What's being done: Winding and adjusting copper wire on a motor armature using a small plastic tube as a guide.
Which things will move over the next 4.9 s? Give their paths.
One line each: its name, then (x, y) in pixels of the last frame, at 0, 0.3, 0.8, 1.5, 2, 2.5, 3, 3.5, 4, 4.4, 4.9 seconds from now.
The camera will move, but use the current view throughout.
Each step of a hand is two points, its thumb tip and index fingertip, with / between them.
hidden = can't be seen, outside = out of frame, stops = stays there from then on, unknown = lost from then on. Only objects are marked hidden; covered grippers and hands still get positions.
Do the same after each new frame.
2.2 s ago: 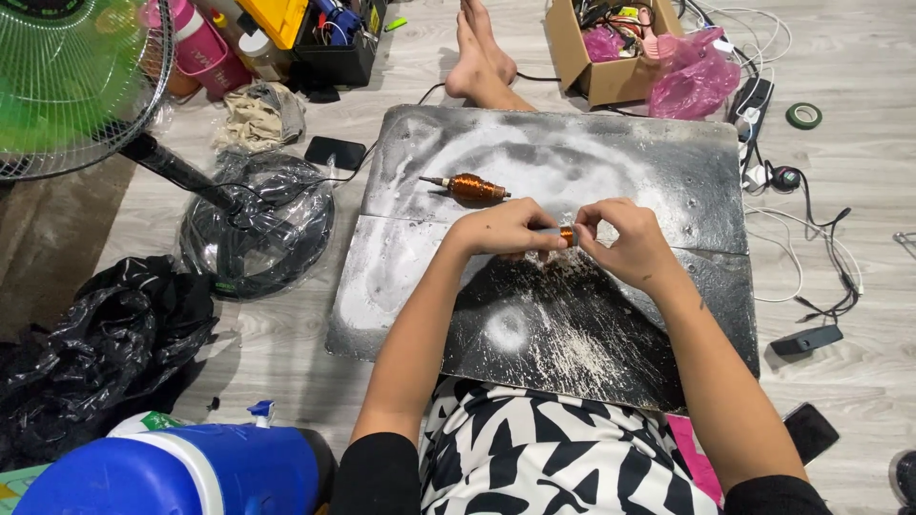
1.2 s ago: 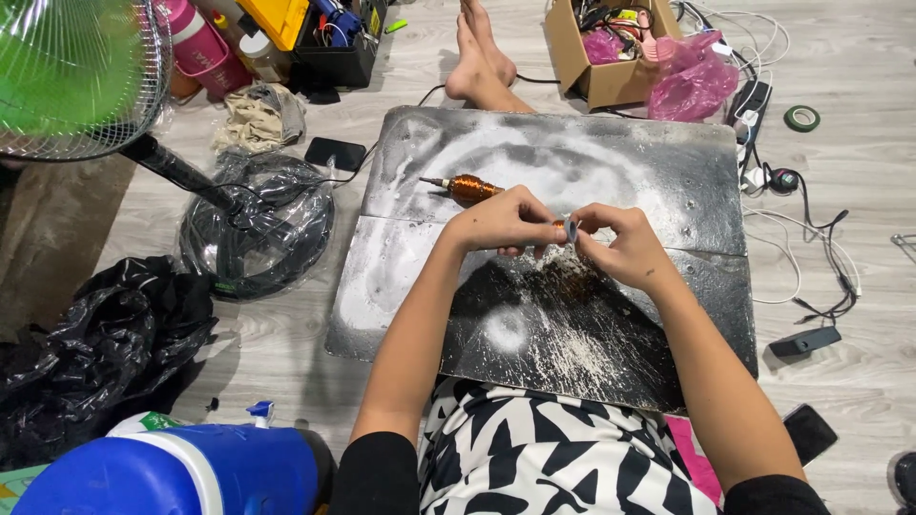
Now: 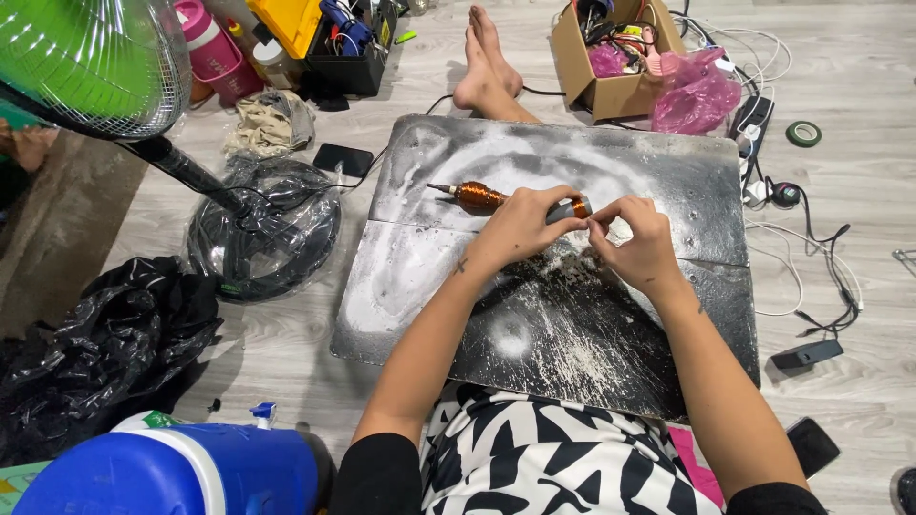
grey plastic tube wound with copper wire: (570, 209) (568, 205) (540, 174) (552, 185) (554, 188) (545, 182) (541, 176) (551, 189) (549, 190) (546, 187) (532, 182)
left hand: (581, 221)/(580, 197) (587, 206)/(584, 196) (563, 175)/(565, 169) (570, 188)/(574, 196) (575, 193)/(574, 202) (566, 177)/(569, 186) (559, 170)/(565, 179) (570, 187)/(572, 217) (570, 188)/(559, 215) (566, 185)/(550, 215) (554, 179)/(537, 206)
right hand: (592, 221)/(593, 223) (588, 220)/(589, 216) (595, 207)/(609, 173) (621, 195)/(613, 174) (599, 213)/(611, 209) (577, 215)/(597, 227) (588, 211)/(608, 202) (619, 190)/(632, 177) (633, 189)/(630, 178) (645, 180)/(649, 172) (718, 169)/(713, 199)

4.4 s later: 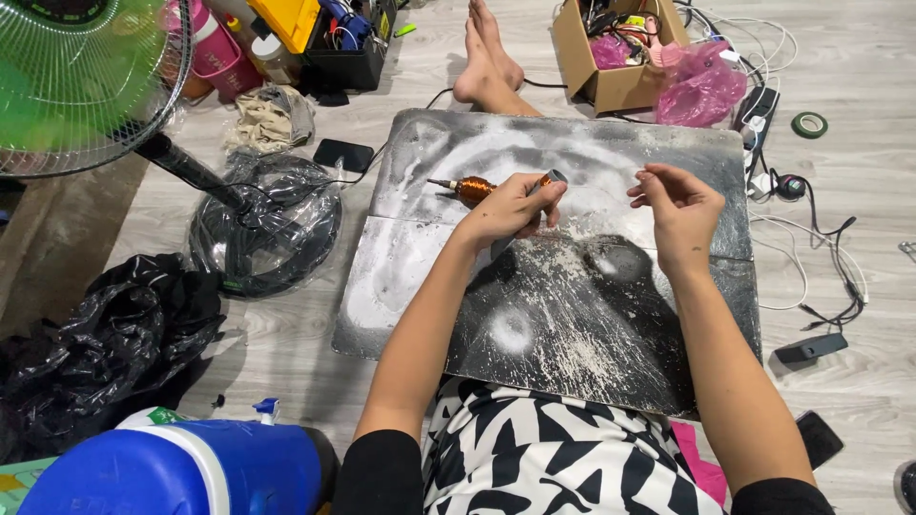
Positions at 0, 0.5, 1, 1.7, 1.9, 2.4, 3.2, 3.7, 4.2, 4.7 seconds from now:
grey plastic tube wound with copper wire: (544, 183) (530, 178) (511, 170) (503, 167) (502, 164) (501, 164) (500, 163) stops
left hand: (564, 181)/(548, 211) (552, 175)/(536, 203) (535, 163)/(519, 190) (525, 161)/(511, 186) (523, 158)/(509, 185) (523, 158)/(507, 185) (522, 157)/(508, 183) (522, 157)/(509, 184) (516, 150)/(501, 179) (516, 150)/(500, 179)
right hand: (645, 175)/(649, 167) (720, 163)/(715, 194) (746, 168)/(748, 191) (737, 159)/(721, 153) (717, 171)/(728, 149) (731, 162)/(722, 143) (759, 157)/(762, 133) (786, 147)/(802, 136) (748, 160)/(781, 125) (757, 164)/(795, 122)

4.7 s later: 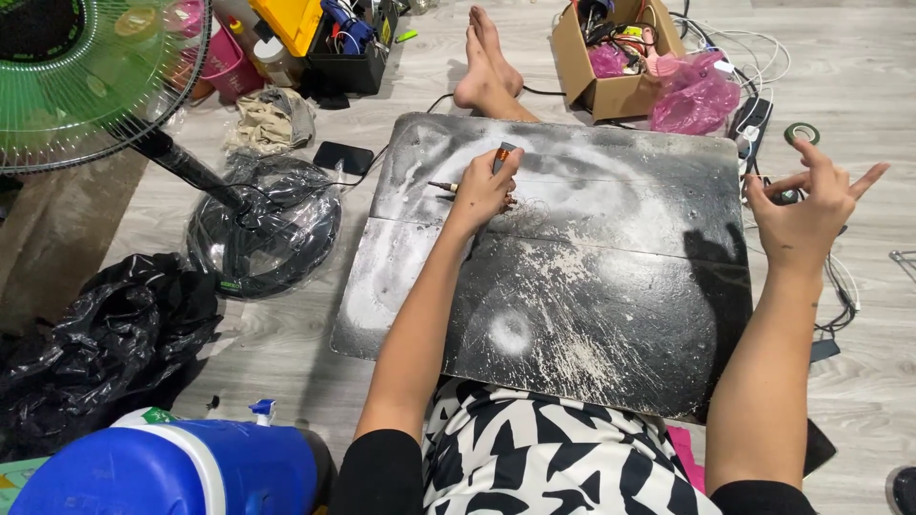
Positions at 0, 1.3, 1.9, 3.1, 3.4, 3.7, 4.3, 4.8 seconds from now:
grey plastic tube wound with copper wire: (501, 159) (533, 168) (552, 179) (587, 207) (568, 188) stops
left hand: (521, 152)/(504, 180) (555, 160)/(546, 189) (574, 180)/(559, 202) (607, 213)/(600, 186) (591, 194)/(584, 185) (588, 188)/(581, 188) (583, 181)/(581, 198) (588, 188)/(581, 204)
right hand: (757, 172)/(796, 131) (817, 188)/(807, 156) (836, 168)/(836, 142) (620, 204)/(617, 205) (620, 202)/(617, 198) (616, 201)/(608, 191) (604, 209)/(597, 207) (597, 215)/(596, 213)

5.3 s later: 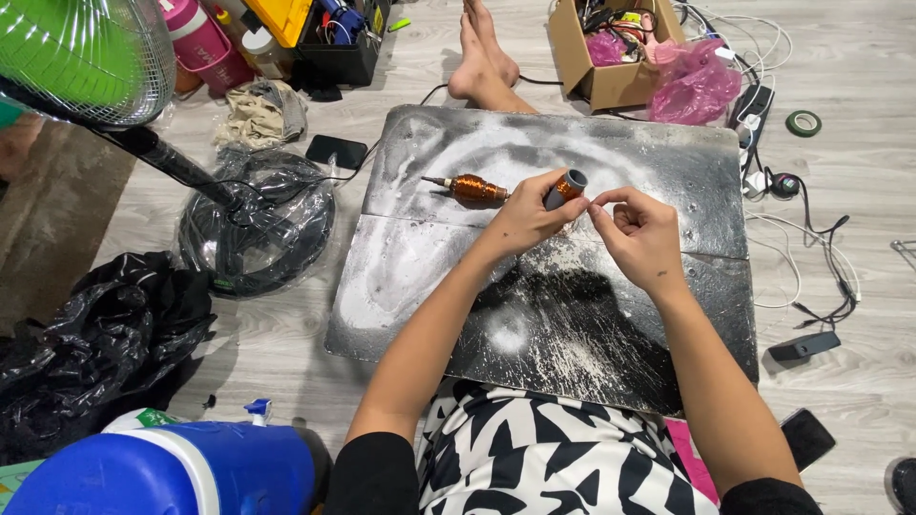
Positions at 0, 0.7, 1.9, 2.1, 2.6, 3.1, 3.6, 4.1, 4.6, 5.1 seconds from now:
grey plastic tube wound with copper wire: (564, 189) (560, 188) (566, 191) (568, 192) (570, 193) (564, 191) (568, 205) stops
left hand: (586, 200)/(578, 207) (577, 209)/(572, 207) (585, 211)/(567, 211) (586, 209)/(570, 212) (579, 215)/(572, 213) (578, 210)/(569, 210) (587, 223)/(571, 225) (578, 231)/(572, 232) (577, 227)/(572, 228) (567, 229)/(570, 227)
right hand: (594, 209)/(593, 209) (599, 213)/(602, 209) (608, 205)/(607, 202) (616, 203)/(616, 198) (498, 471)/(482, 448) (554, 392)/(544, 369) (599, 227)/(600, 212) (599, 237)/(605, 202) (595, 229)/(598, 199) (596, 237)/(599, 206)

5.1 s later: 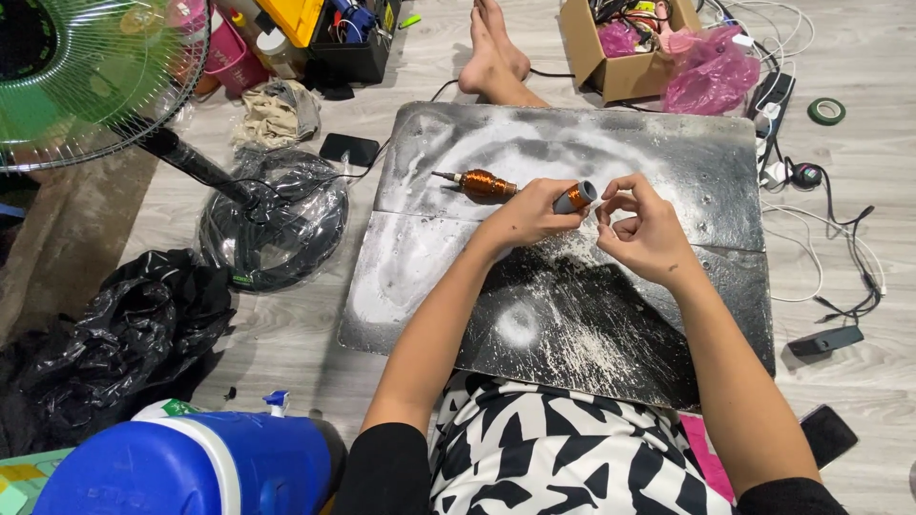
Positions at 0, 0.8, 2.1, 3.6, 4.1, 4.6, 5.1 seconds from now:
grey plastic tube wound with copper wire: (574, 197) (516, 154) (475, 136) (473, 137) (471, 135) (474, 137) (514, 148)
left hand: (574, 222)/(576, 220) (535, 168)/(531, 168) (495, 144)/(491, 148) (493, 142)/(488, 149) (491, 143)/(487, 147) (494, 144)/(490, 148) (532, 159)/(530, 153)
right hand: (603, 230)/(606, 198) (681, 224)/(669, 192) (888, 220)/(888, 209) unknown

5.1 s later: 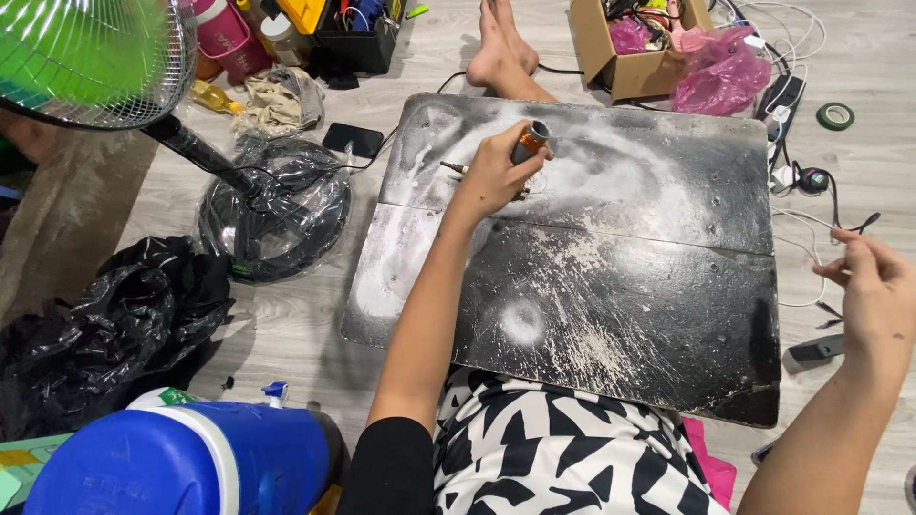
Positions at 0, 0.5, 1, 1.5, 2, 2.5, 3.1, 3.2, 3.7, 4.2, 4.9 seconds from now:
grey plastic tube wound with copper wire: (528, 143) (581, 169) (595, 180) (594, 181) (576, 165) (571, 164) (597, 189) (593, 192) (587, 184) (582, 181) (579, 185)
left hand: (546, 155)/(544, 149) (592, 183)/(591, 164) (611, 199)/(603, 183) (610, 196)/(602, 192) (600, 179)/(595, 186) (593, 166)/(580, 183) (611, 204)/(596, 184) (612, 207)/(597, 185) (603, 201)/(584, 181) (592, 196)/(574, 179) (597, 196)/(591, 193)
right hand: (859, 244)/(841, 234) (770, 218)/(787, 179) (608, 187)/(626, 173) (614, 182)/(616, 184) (618, 185)/(618, 194) (622, 193)/(626, 200) (614, 200)/(618, 146) (612, 198)/(608, 156) (618, 195)/(606, 187) (599, 209)/(588, 207) (619, 212)/(604, 218)

